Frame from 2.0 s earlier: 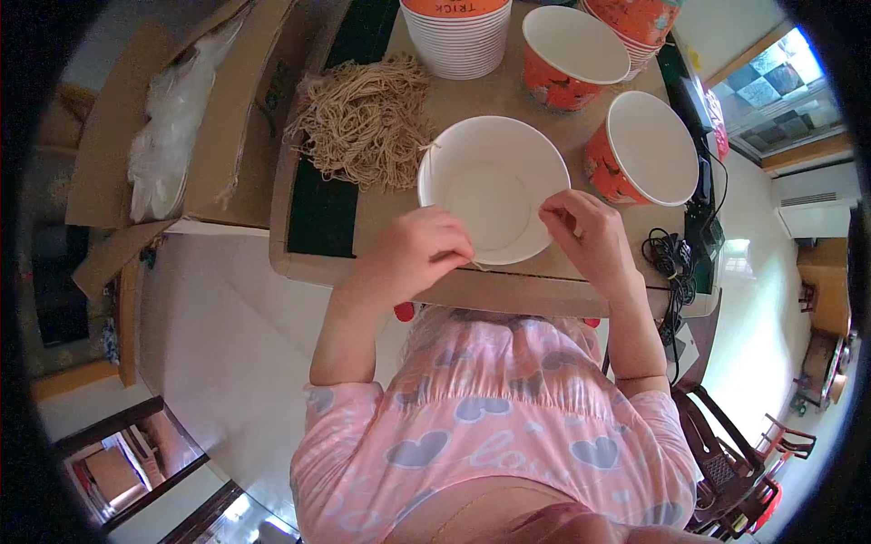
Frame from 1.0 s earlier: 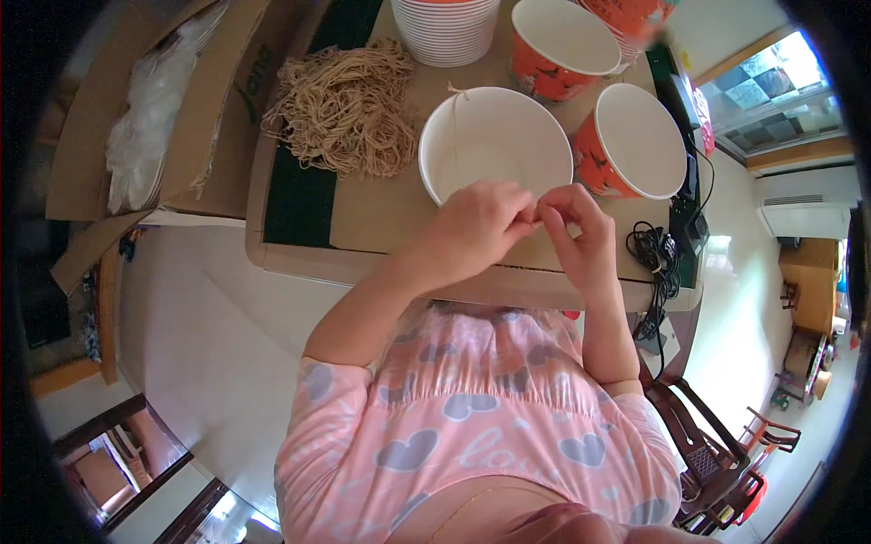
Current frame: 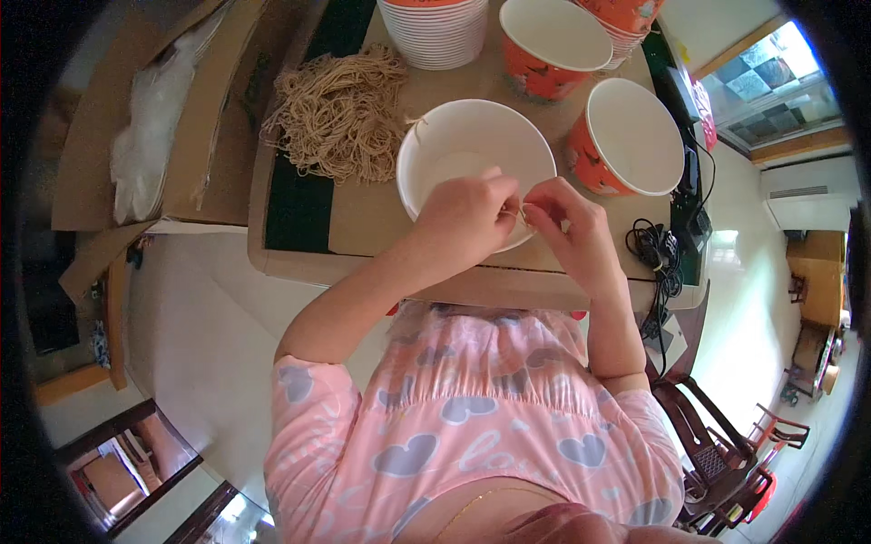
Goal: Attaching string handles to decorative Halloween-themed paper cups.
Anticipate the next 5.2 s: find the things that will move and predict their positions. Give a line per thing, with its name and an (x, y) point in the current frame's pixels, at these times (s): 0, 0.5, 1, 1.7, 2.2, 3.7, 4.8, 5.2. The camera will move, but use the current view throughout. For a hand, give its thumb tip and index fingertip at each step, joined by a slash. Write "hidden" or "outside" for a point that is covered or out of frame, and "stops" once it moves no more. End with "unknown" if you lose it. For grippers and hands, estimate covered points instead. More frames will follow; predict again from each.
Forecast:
orange Halloween paper cup: (475, 170) (470, 171) (469, 167) (457, 169) stops
piece of tan twine: (521, 209) (521, 221) (517, 193) (507, 178) (508, 186) (484, 195) (469, 185) (470, 186)
left hand: (510, 216)/(505, 209) (500, 234)/(504, 228) (504, 213)/(521, 206) (500, 186)/(504, 192) (495, 189)/(499, 177) (470, 195)/(472, 185) (458, 185)/(459, 177) (456, 185)/(458, 177)
right hand: (534, 208)/(535, 201) (524, 202)/(527, 197) (524, 196)/(522, 192) (514, 197)/(516, 179) (512, 191)/(516, 188) (500, 203)/(503, 187) (483, 197)/(491, 188) (475, 196)/(485, 192)

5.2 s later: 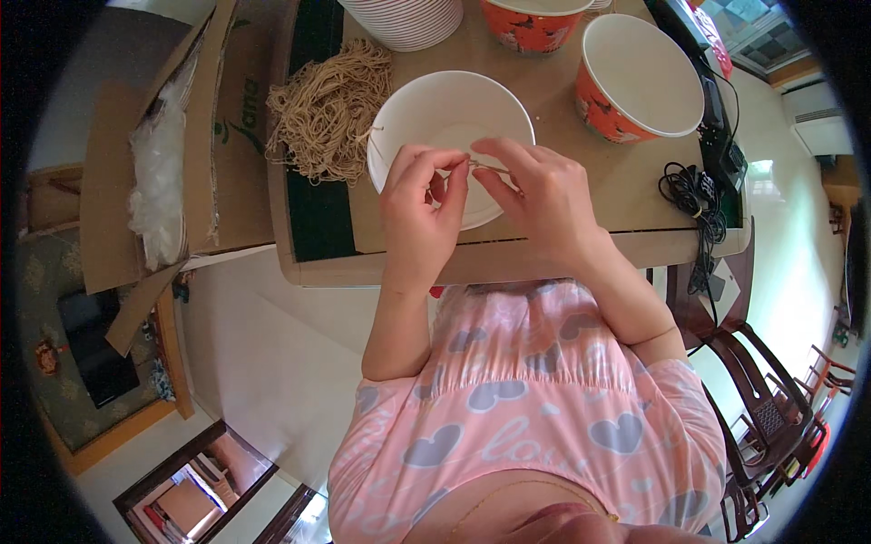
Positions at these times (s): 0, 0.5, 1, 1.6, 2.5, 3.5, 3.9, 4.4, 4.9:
orange Halloween paper cup: (452, 147) (453, 146) (457, 147) (460, 147) (477, 172) (476, 183) (476, 204) (519, 136) outside
piece of tan twine: (475, 163) (466, 162) (462, 158) (463, 160) (479, 162) (394, 191) (391, 211) (453, 79) outside
left hand: (461, 164)/(461, 156) (456, 161)/(453, 156) (447, 157)/(445, 152) (449, 161)/(447, 153) (389, 173)/(400, 184) (399, 157)/(420, 156) (389, 164)/(403, 167) (377, 84)/(383, 72) (481, 40)/(481, 33)
right hand: (483, 172)/(492, 166) (479, 174)/(485, 165) (479, 170)/(489, 164) (479, 170)/(487, 162) (563, 175)/(568, 167) (518, 152)/(511, 141) (508, 158)/(494, 142) (621, 37)/outside unknown

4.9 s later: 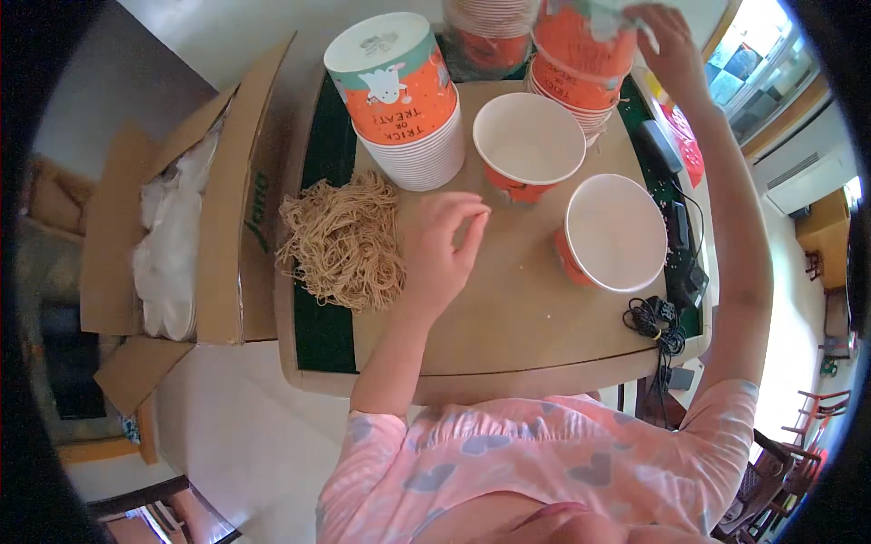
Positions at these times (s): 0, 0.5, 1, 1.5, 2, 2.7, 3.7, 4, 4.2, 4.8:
orange Halloween paper cup: (585, 44) (579, 61) (574, 80) stops
orange Halloween paper cup: (528, 147) (498, 181) (470, 254) stops
orange Halloween paper cup: (612, 234) (612, 234) (612, 234) (612, 234) (612, 234) (593, 199) (587, 183) stops
piece of tan twine: (585, 75) (575, 92) hidden hidden hidden hidden hidden hidden hidden hidden
left hand: (480, 216)/(480, 209) (505, 233)/(512, 223) (460, 318)/(467, 297) (421, 349)/(421, 340) (418, 346)/(420, 340) (500, 363)/(495, 331) (629, 248)/(630, 228) (511, 337)/(514, 326) (437, 342)/(432, 339) (425, 346)/(424, 342)
right hand: (651, 30)/(633, 12) (640, 50)/(622, 36) (624, 62)/(628, 32) (521, 287)/(520, 261) (529, 349)/(529, 320) (588, 256)/(599, 221) (640, 302)/(645, 279) (562, 315)/(557, 302) (534, 324)/(528, 316) (503, 351)/(492, 340)

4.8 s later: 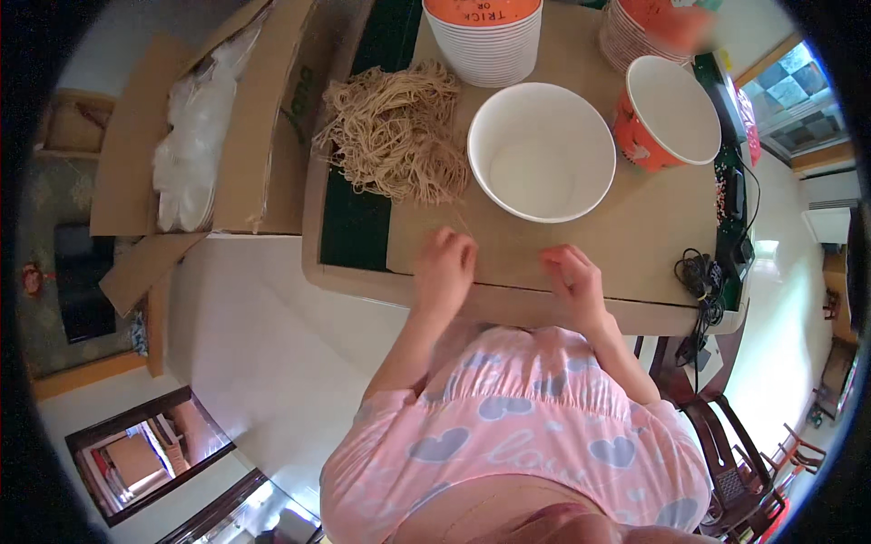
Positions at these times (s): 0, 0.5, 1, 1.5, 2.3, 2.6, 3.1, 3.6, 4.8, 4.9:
orange Halloween paper cup: (540, 152) (540, 152) (537, 140) (542, 137) (526, 152) (527, 155) (542, 173) (539, 178) (528, 168) (527, 162)
piece of tan twine: (460, 218) (499, 235) (552, 226) (571, 196) (577, 197) (581, 200) (563, 216) (592, 219) (589, 189) (584, 191)
left hand: (469, 250)/(468, 245) (515, 289)/(515, 281) (532, 204)/(536, 186) (553, 198)/(565, 181) (570, 190)/(568, 184) (566, 163)/(564, 163) (568, 180)/(563, 175) (600, 205)/(597, 201) (575, 217)/(588, 206) (560, 206)/(578, 197)
right hand: (553, 271)/(543, 255) (526, 298)/(525, 274) (574, 234)/(577, 236) (575, 204)/(574, 201) (577, 204)/(577, 195) (579, 255)/(582, 239) (588, 201)/(590, 194) (618, 183)/(618, 181) (595, 171)/(603, 170) (591, 178)/(595, 177)

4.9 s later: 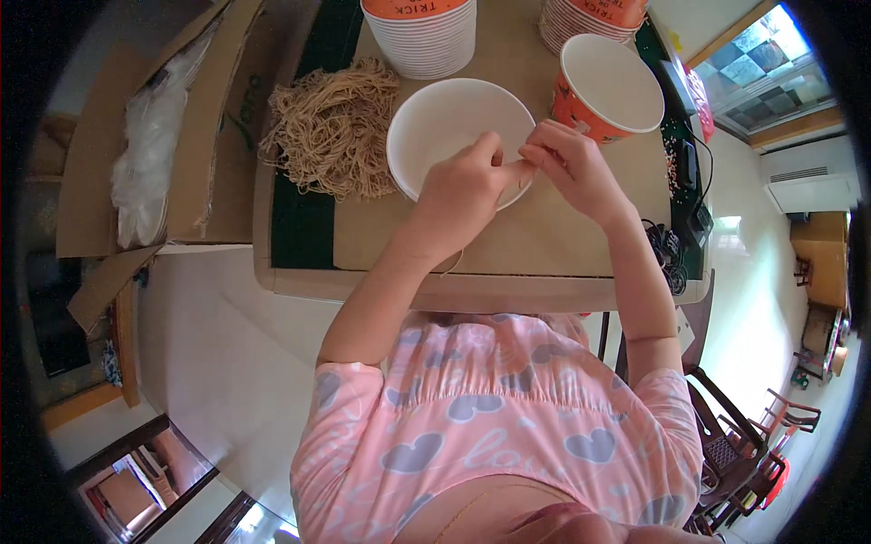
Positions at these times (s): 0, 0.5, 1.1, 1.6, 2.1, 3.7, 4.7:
orange Halloween paper cup: (463, 146) (466, 152) (459, 152) (454, 156) (450, 157) (493, 170) (496, 170)
piece of tan twine: (523, 169) (520, 179) (515, 167) (503, 180) (482, 186) (504, 195) (502, 189)
left hand: (499, 186)/(516, 175) (513, 155)/(511, 170) (504, 153)/(509, 165) (492, 172)/(494, 164) (471, 180)/(471, 169) (491, 198)/(493, 189) (489, 198)/(492, 189)
right hand: (528, 155)/(533, 154) (521, 164)/(525, 159) (517, 178)/(519, 158) (510, 174)/(513, 168) (498, 189)/(503, 167) (520, 196)/(528, 175) (514, 195)/(518, 191)

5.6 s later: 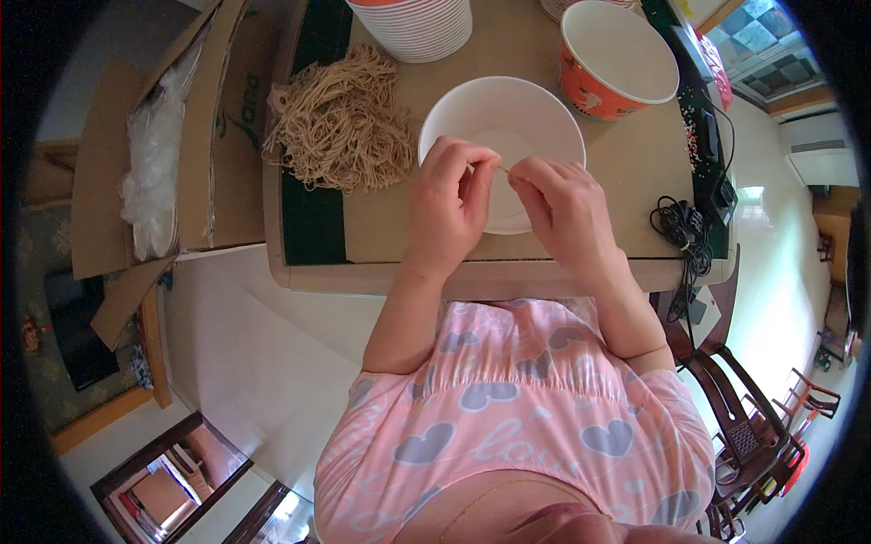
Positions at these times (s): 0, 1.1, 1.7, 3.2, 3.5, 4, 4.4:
orange Halloween paper cup: (502, 154) (491, 158) (473, 149) (542, 141) (537, 137) (535, 140) (520, 129)
piece of tan twine: (502, 169) (573, 206) (565, 187) (527, 234) (518, 225) (570, 196) (566, 160)
left hand: (489, 162)/(488, 157) (568, 203)/(560, 219) (553, 172)/(556, 182) (483, 211)/(508, 214) (482, 221)/(498, 220) (540, 195)/(546, 174) (542, 174)/(545, 162)
right hand: (517, 185)/(521, 178) (554, 214)/(560, 208) (543, 217)/(539, 192) (574, 241)/(562, 229) (624, 216)/(621, 193) (576, 204)/(583, 186) (567, 160)/(567, 157)

